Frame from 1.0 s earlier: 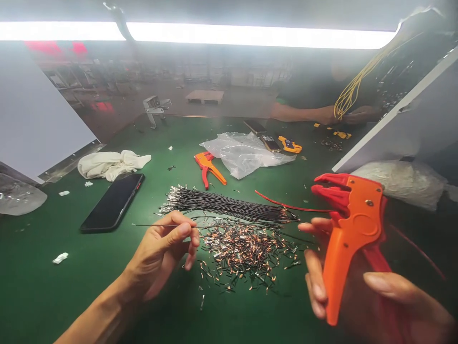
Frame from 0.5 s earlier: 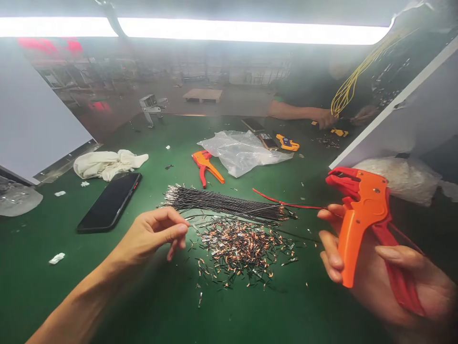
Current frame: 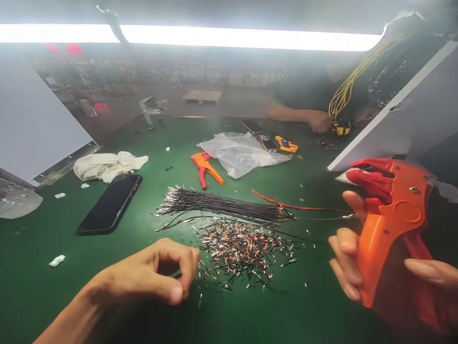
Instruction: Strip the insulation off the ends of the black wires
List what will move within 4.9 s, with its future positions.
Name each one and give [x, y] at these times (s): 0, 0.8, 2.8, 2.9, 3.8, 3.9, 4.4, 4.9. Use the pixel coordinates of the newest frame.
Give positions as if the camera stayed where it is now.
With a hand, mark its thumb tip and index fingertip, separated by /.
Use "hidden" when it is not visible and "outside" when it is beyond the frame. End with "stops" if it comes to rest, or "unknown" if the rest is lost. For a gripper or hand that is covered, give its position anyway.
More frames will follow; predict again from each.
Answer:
orange and red wire stripper: [396, 222] [281, 269] [292, 249] [298, 256] [319, 232] [318, 240] [277, 271] [265, 288]
thin black wire: hidden [160, 244] hidden hidden [164, 300] [164, 303] [169, 325] [203, 306]
left hand: [183, 306]/[180, 303] [214, 253]/[211, 256] unknown
right hand: [414, 245]/[355, 196] [287, 304]/[242, 250] [269, 270]/[247, 275] [273, 274]/[250, 275] [292, 252]/[275, 239] [293, 262]/[276, 253] outside/[250, 285] outside/[229, 321]

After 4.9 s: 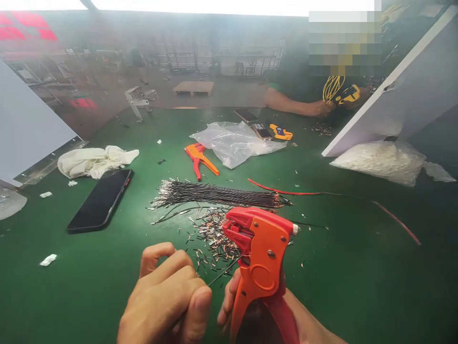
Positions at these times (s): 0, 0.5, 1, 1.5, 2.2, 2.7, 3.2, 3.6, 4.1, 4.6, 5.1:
orange and red wire stripper: [262, 269] [264, 272] [291, 274] [273, 268] [265, 266] [253, 271] [257, 274] [254, 276] [255, 270] [282, 246] [272, 258]
thin black wire: [200, 291] [153, 312] [173, 308] [167, 307] [159, 306] [170, 318] [174, 327] [183, 339] [184, 332] [177, 319] [187, 296]
left hand: [197, 274]/[195, 315] [186, 270]/[188, 308] [204, 269]/[205, 311] unknown
right hand: outside/[228, 304] [247, 334]/[225, 256] [277, 303]/[234, 277] [263, 339]/[226, 271] [257, 338]/[233, 282] outside/[228, 311] [241, 340]/[240, 323] [241, 343]/[245, 336] [244, 324]/[253, 339] [276, 298]/[247, 256] [265, 313]/[228, 264]

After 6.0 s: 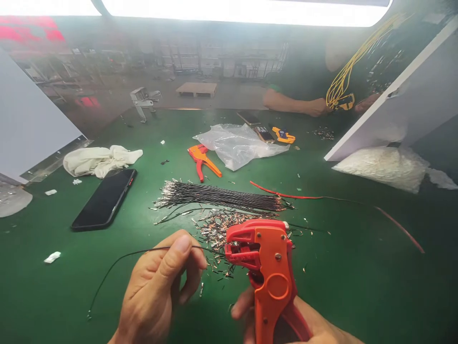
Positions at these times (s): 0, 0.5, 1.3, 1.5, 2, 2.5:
orange and red wire stripper: [273, 280] [272, 272] [265, 262] [267, 258] [261, 268] [264, 269]
thin black wire: [147, 250] [139, 250] [137, 266] [136, 272] [136, 262] [138, 269]
left hand: [196, 237]/[204, 275] [186, 231]/[208, 263] [199, 239]/[199, 288] [207, 248]/[205, 293] [190, 236]/[196, 272] [197, 245]/[203, 286]
right hand: outside/[230, 314] [276, 335]/[238, 315] outside/[240, 308] [260, 332]/[239, 291] outside/[233, 307] outside/[231, 297]

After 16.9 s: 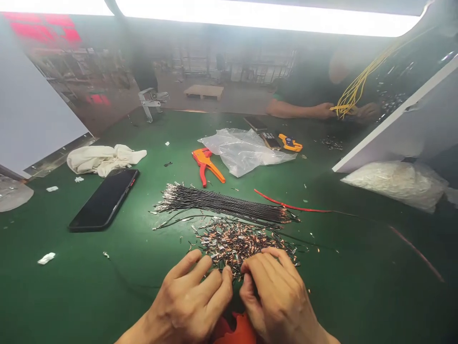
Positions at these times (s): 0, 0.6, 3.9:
thin black wire: [168, 285] [169, 284] [150, 281]
left hand: [228, 290]/[231, 276] [223, 291]/[228, 280] [206, 267]/[219, 263]

